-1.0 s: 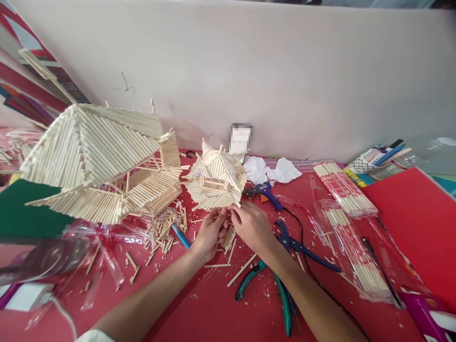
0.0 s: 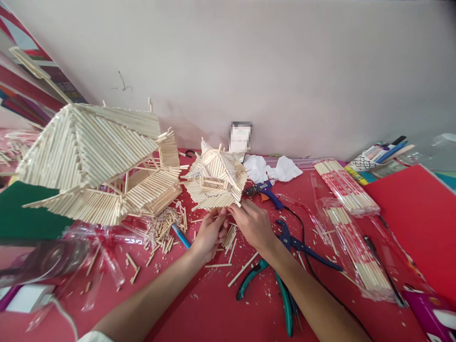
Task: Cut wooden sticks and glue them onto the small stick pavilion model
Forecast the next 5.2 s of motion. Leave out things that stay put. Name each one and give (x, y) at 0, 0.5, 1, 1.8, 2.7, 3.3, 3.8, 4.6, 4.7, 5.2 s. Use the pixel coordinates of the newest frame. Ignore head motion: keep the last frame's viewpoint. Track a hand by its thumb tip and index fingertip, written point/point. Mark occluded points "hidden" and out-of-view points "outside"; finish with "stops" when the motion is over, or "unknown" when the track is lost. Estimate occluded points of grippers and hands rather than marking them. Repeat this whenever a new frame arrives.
left hand: (230, 208)/(225, 216) (230, 208)/(225, 217) (231, 209)/(225, 217) (231, 208)/(225, 216) (231, 209)/(226, 216) (230, 208)/(225, 216) (231, 208)/(226, 216) (236, 226)/(226, 234) (230, 235)/(223, 243) (199, 235)/(198, 235)
right hand: (231, 209)/(229, 210) (233, 209)/(229, 208) (233, 209)/(227, 207) (234, 209)/(228, 207) (232, 209)/(229, 209) (232, 209)/(228, 208) (233, 208)/(229, 208) (253, 216)/(248, 221) (252, 221)/(250, 225) (258, 223)/(258, 225)

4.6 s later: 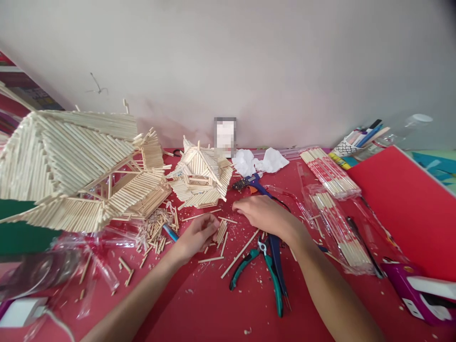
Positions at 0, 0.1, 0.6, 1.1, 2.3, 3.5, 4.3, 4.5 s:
short wooden stick: (228, 220) (228, 220) (228, 220) (211, 226) (205, 206) (205, 206) (211, 230) (213, 230)
left hand: (223, 221)/(215, 229) (219, 230)/(213, 239) (190, 233)/(190, 233) (196, 230)/(198, 231) (192, 212)/(194, 211) (191, 215)/(196, 210) (203, 232)/(202, 236) (206, 233)/(210, 231)
right hand: (242, 209)/(237, 215) (242, 215)/(240, 219) (247, 216)/(248, 218) (224, 223)/(220, 223) (219, 204)/(218, 205) (224, 207)/(217, 202) (231, 224)/(231, 232) (230, 223)/(230, 230)

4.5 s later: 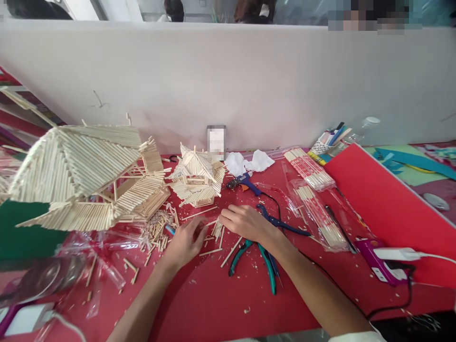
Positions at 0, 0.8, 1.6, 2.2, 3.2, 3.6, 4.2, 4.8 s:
short wooden stick: (212, 223) (202, 223) (206, 219) (201, 206) (203, 203) (203, 205) (196, 223) (197, 218)
left hand: (205, 228)/(209, 226) (196, 227)/(201, 224) (197, 222)/(202, 221) (192, 211)/(190, 210) (189, 218)/(194, 207) (190, 219)/(192, 208) (189, 223)/(191, 223) (191, 219)/(195, 219)
right hand: (226, 217)/(226, 224) (263, 236)/(268, 213) (213, 219)/(212, 220) (213, 206)/(211, 209) (217, 205)/(210, 200) (214, 206)/(211, 207) (236, 201)/(236, 204) (254, 187)/(259, 187)

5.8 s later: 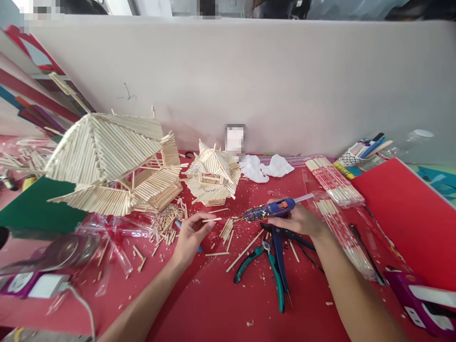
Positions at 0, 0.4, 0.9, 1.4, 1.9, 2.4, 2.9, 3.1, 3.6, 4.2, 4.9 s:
blue hot glue gun: (271, 209) (260, 210) (250, 215) (261, 209) stops
short wooden stick: (212, 219) (216, 225) (224, 223) (218, 218) (214, 216) (218, 217) stops
left hand: (215, 221)/(214, 220) (220, 225)/(216, 224) (235, 226)/(229, 221) (222, 219)/(218, 225) (217, 217)/(212, 227) stops
right hand: (266, 220)/(267, 221) (245, 224)/(250, 223) (237, 225)/(243, 225) (253, 221)/(251, 222) (255, 214)/(258, 221) (256, 215)/(262, 223) (256, 217)/(262, 223) (257, 217)/(256, 218) (256, 215)/(259, 219) (255, 214)/(257, 219) (257, 215)/(263, 222)

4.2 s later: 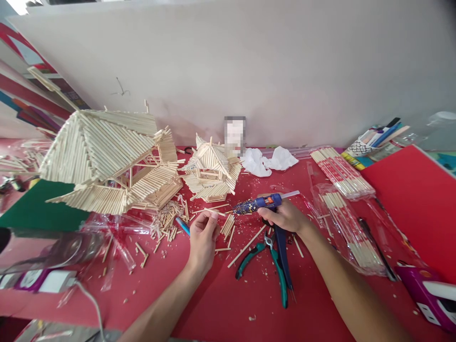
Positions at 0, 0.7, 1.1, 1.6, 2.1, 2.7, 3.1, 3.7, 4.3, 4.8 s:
blue hot glue gun: (259, 204) (261, 204) (265, 201) (259, 209) (260, 218) (268, 200) (259, 204) stops
short wooden stick: (217, 213) (218, 213) (227, 219) (220, 214) (220, 218) (230, 222) (234, 227) stops
left hand: (218, 212)/(213, 222) (218, 213)/(215, 224) (231, 220)/(226, 229) (223, 215)/(221, 224) (225, 220)/(219, 231) (233, 223)/(227, 232) (238, 228)/(232, 237) stops
right hand: (255, 210)/(259, 214) (258, 211)/(265, 217) (264, 209)/(264, 215) (257, 217)/(261, 219) (261, 227)/(259, 223) (268, 209)/(265, 217) (256, 208)/(265, 218) stops

